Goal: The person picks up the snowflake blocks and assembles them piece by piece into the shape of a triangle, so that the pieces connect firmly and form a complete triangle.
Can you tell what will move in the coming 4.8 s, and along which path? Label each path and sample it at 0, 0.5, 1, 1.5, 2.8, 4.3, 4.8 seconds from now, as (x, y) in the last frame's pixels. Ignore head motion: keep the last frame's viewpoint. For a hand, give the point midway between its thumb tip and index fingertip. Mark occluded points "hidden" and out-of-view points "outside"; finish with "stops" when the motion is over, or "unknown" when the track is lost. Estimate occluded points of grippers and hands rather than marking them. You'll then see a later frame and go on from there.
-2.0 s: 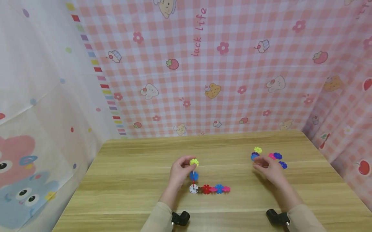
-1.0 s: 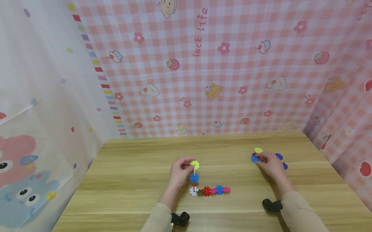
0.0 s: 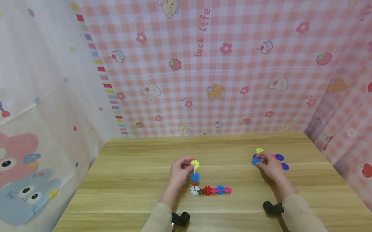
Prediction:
light blue snowflake block: (256, 161) (231, 167) (209, 166) (203, 165) stops
left hand: (193, 161) (193, 161) (194, 161) (193, 161) (194, 162) (200, 160) (201, 162)
right hand: (252, 158) (229, 163) (209, 164) (204, 163) (202, 163) (204, 162) (213, 159)

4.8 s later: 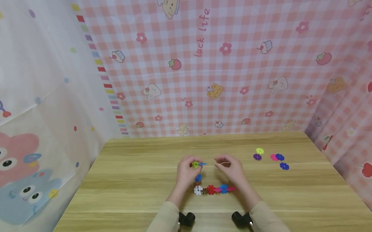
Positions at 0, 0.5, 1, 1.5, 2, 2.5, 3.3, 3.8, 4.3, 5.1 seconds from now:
purple snowflake block: (257, 157) (257, 157) (257, 156) (257, 161) (243, 165) (218, 165) (210, 165) stops
right hand: (213, 159) (249, 155) (253, 155) (252, 158) (239, 161) (215, 161) (208, 161) stops

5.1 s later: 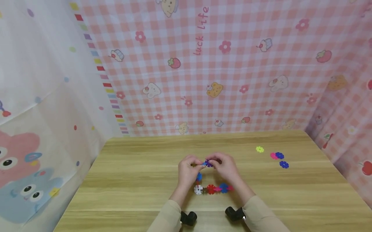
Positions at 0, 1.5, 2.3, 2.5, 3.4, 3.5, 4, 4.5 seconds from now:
yellow snowflake block: (260, 149) (260, 149) (260, 149) (260, 149) (259, 150) (259, 150) (259, 150) (254, 156)
right hand: (206, 158) (207, 158) (209, 157) (209, 156) (250, 149) (253, 149) (254, 148) (250, 155)

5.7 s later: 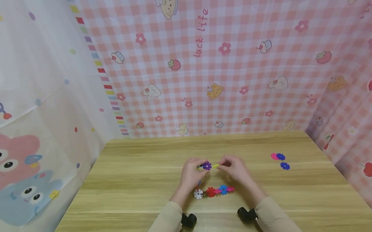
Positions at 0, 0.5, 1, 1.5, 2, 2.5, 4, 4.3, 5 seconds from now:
right hand: (216, 164) (214, 164) (212, 164) (212, 163) (214, 163) (212, 163) (282, 164) (280, 163) (276, 164)

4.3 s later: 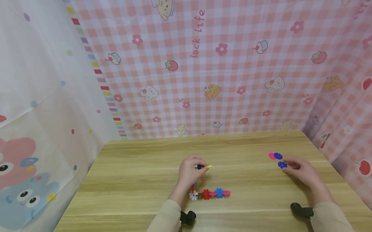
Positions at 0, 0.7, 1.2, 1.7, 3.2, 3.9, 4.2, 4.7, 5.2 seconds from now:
dark blue snowflake block: (282, 165) (279, 166) (254, 169) (229, 167) (213, 166) (212, 165) stops
right hand: (278, 162) (274, 164) (250, 165) (227, 163) (212, 160) (213, 159) (223, 159) (259, 154) (267, 150)

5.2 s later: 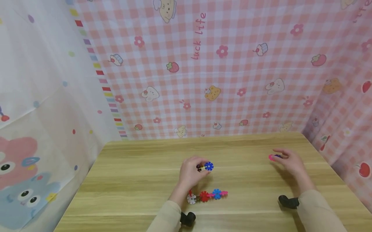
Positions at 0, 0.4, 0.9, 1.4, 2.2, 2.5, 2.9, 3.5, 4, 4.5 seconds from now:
pink snowflake block: (271, 157) (272, 157) (272, 159) (272, 162) (252, 159) (235, 163) (220, 165) (216, 165) stops
dark blue snowflake block: (278, 157) (278, 158) (279, 160) (279, 162) (281, 165) stops
right hand: (267, 151) (267, 155) (267, 157) (267, 159) (246, 157) (230, 160) (217, 161) (214, 162) stops

